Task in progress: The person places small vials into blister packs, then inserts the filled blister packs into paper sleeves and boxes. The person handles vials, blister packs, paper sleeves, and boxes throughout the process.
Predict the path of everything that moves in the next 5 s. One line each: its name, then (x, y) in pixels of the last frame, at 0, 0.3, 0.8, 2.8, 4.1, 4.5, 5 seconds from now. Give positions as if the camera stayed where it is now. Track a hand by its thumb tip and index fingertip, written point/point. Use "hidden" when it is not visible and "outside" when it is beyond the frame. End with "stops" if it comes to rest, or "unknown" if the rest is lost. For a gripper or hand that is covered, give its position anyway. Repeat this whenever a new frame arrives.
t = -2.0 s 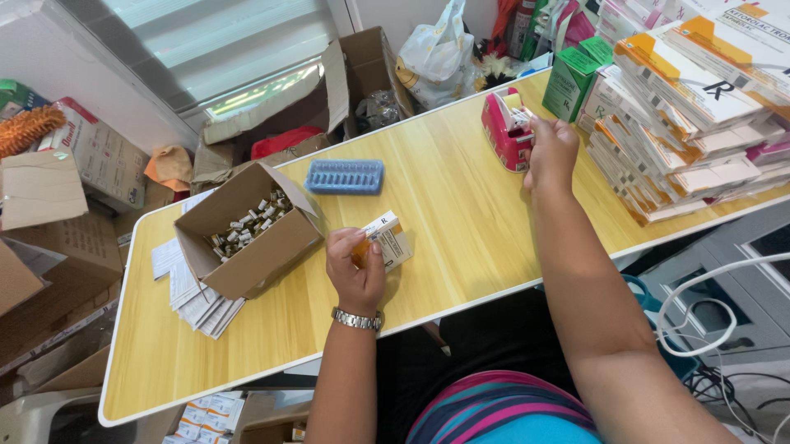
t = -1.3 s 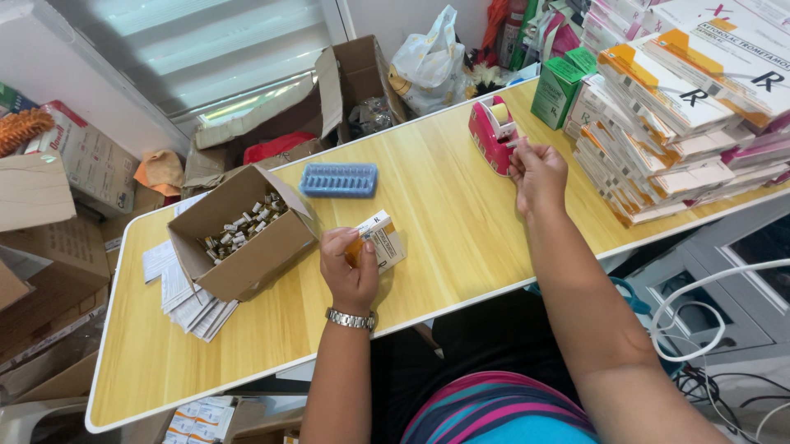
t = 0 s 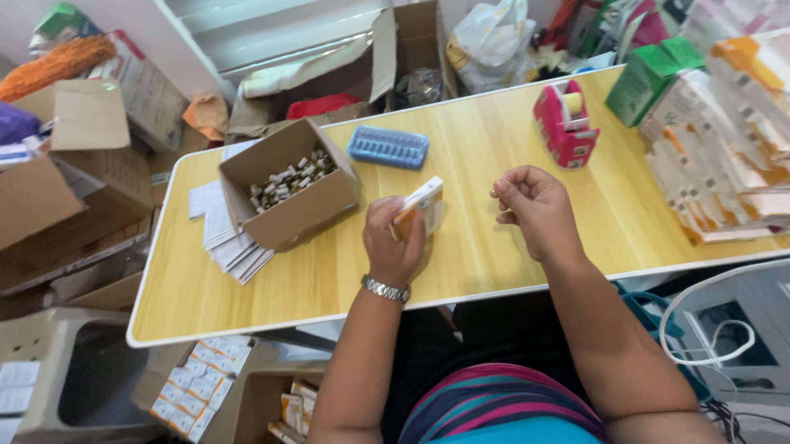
small white and orange medicine box: (418, 207) (415, 197) (417, 190) hidden hidden hidden hidden
bluish stack of blister trays: (388, 147) (388, 147) (388, 147) (388, 147) (413, 165) (420, 163) (398, 162)
left hand: (420, 212)/(401, 204) (419, 205)/(406, 199) (421, 204)/(412, 201) (433, 218)/(431, 215) (410, 151)/(385, 133) (417, 155)/(389, 127) (379, 148)/(390, 130)
right hand: (501, 184)/(503, 187) (442, 188)/(439, 192) (426, 182)/(433, 188) unknown

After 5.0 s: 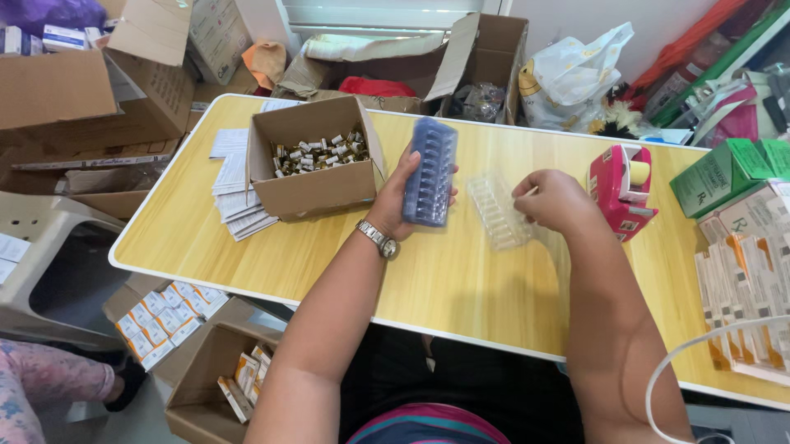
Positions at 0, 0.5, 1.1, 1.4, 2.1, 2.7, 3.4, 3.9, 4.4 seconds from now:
bluish stack of blister trays: (430, 173) (445, 180) (448, 179) (457, 180) (426, 169) (427, 160) (397, 158) stops
clear plastic blister tray: (499, 211) (500, 219) (500, 219) (500, 219) (500, 219) (500, 219) (452, 225) (414, 236) (418, 239)
clear plastic blister tray: hidden hidden hidden hidden (524, 156) (545, 171) (535, 188) stops
left hand: (416, 153)/(433, 138) (438, 169)/(441, 135) (445, 167)/(444, 136) (458, 177)/(444, 130) (423, 157)/(416, 140) (454, 180)/(420, 143) (428, 175)/(427, 158) (336, 172)/(336, 153) (333, 127)/(322, 126)
right hand: (518, 200)/(521, 196) (470, 177)/(473, 174) (467, 188)/(473, 186) (475, 188)/(479, 185) (540, 161)/(539, 153) (565, 172)/(569, 156) (467, 248)/(458, 221) (434, 258)/(427, 244) (438, 256)/(433, 248)

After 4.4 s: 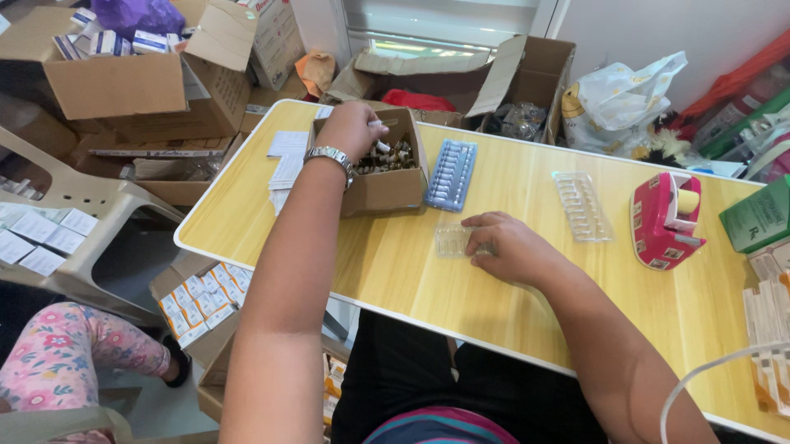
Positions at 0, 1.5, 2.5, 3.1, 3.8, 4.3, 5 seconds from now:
amber vial with white label: hidden hidden (463, 173) (476, 177) (477, 189) (475, 187) (461, 209)
left hand: (386, 129)/(375, 127) (471, 184)/(478, 186) (466, 179)/(470, 181) (474, 185)/(481, 177) (475, 196)/(475, 195) (474, 196)/(473, 193) (451, 196)/(430, 178)
right hand: (477, 262)/(473, 254) (466, 230)/(472, 216) (474, 222)/(478, 214) (464, 246)/(461, 238) (464, 246)/(466, 238) (470, 232)/(472, 226) (466, 218)/(468, 209)

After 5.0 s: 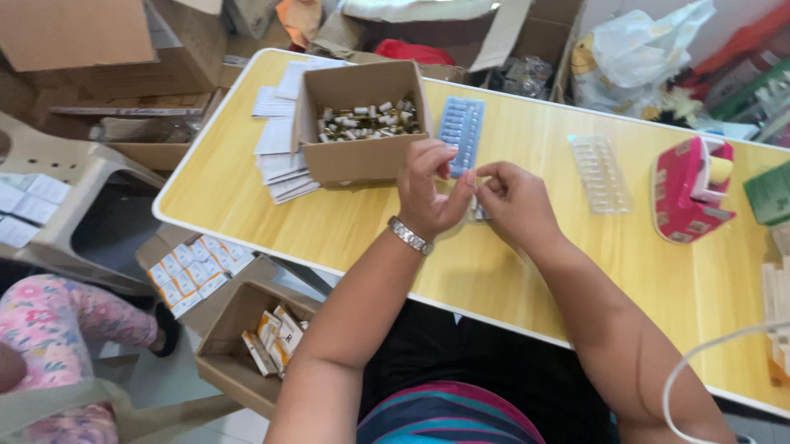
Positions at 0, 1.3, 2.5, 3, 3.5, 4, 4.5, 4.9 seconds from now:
folded white paper leaflet: (274, 102) (294, 137) (283, 109) (208, 96) (274, 162) (281, 147) (274, 155) (274, 155)
left hand: (473, 167)/(452, 147) (298, 129)/(291, 127) (291, 112)/(259, 106) (194, 104)/(180, 98) (273, 159)/(255, 142) (312, 180)/(297, 154) (273, 177)/(243, 160) (446, 242)/(445, 198)
right hand: (481, 189)/(483, 179) (471, 201)/(473, 195) (474, 204)/(473, 200) (474, 200)/(475, 197) (486, 189)/(493, 185) (479, 194)/(484, 192) (482, 201)/(484, 189) (476, 205)/(475, 199)

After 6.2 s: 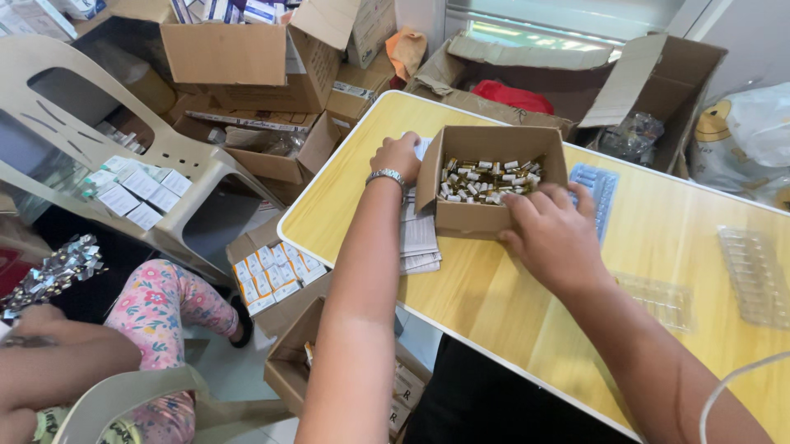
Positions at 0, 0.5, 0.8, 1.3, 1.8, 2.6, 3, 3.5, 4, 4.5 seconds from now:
open cardboard box of vials: (494, 181) (508, 180) (502, 182) (488, 214) (481, 212) stops
folded white paper leaflet: (422, 149) (389, 177) (394, 192) hidden hidden hidden hidden hidden hidden hidden
amber vial with white label: hidden hidden hidden hidden hidden (645, 262) (617, 276) (638, 283) (665, 292) (665, 292)
left hand: (424, 163)/(416, 143) (376, 163)/(374, 154) (399, 214)/(388, 189) (406, 213)/(412, 170) (386, 175)/(382, 162) (387, 165)/(383, 156) (496, 205)/(496, 187) (502, 226)/(505, 225) (640, 238)/(626, 228) (646, 304)/(633, 258)
right hand: (505, 233)/(513, 201) (526, 219)/(544, 207) (519, 224)/(540, 210) (485, 266)/(483, 244) (501, 223)/(473, 199) (629, 260)/(634, 242) (601, 278)/(606, 259) (607, 274)/(606, 258) (666, 275)/(675, 245) (651, 276)/(655, 258)

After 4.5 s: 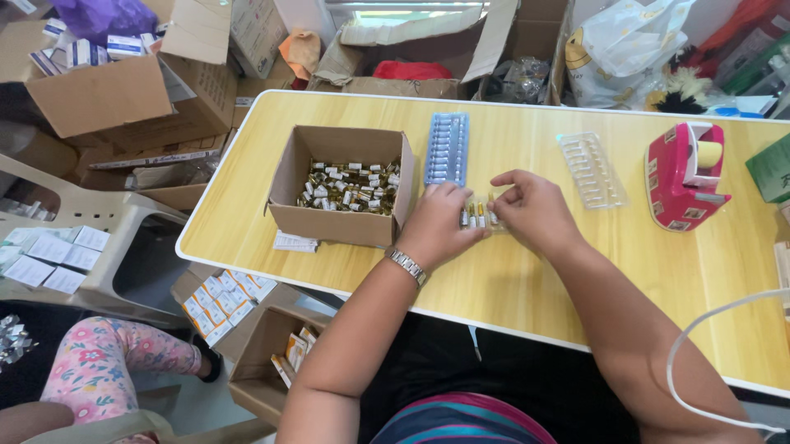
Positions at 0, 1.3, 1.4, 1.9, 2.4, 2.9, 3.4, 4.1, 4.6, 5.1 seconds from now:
clear plastic blister tray: (499, 216) (479, 207) (480, 208) (487, 212) (487, 212) (495, 228) (496, 225) (497, 222) (497, 219) (500, 216)
amber vial with white label: hidden hidden hidden hidden (468, 150) (495, 220) (495, 208) hidden hidden hidden
left hand: (487, 230)/(470, 193) (482, 239)/(483, 216) (482, 237)/(481, 223) (487, 232)/(490, 209) (476, 239)/(479, 223) (482, 244)/(482, 211) (484, 244)/(480, 206) (488, 241)/(488, 216) (485, 235)/(483, 224) (486, 245)/(482, 221)
right hand: (494, 205)/(496, 188) (461, 164)/(463, 159) (409, 166)/(409, 153) (359, 205)/(355, 196) (457, 152)/(453, 137) (504, 220)/(496, 213) (492, 220)/(490, 196) (381, 173)/(373, 153) (358, 176)/(356, 175) (507, 204)/(506, 185)

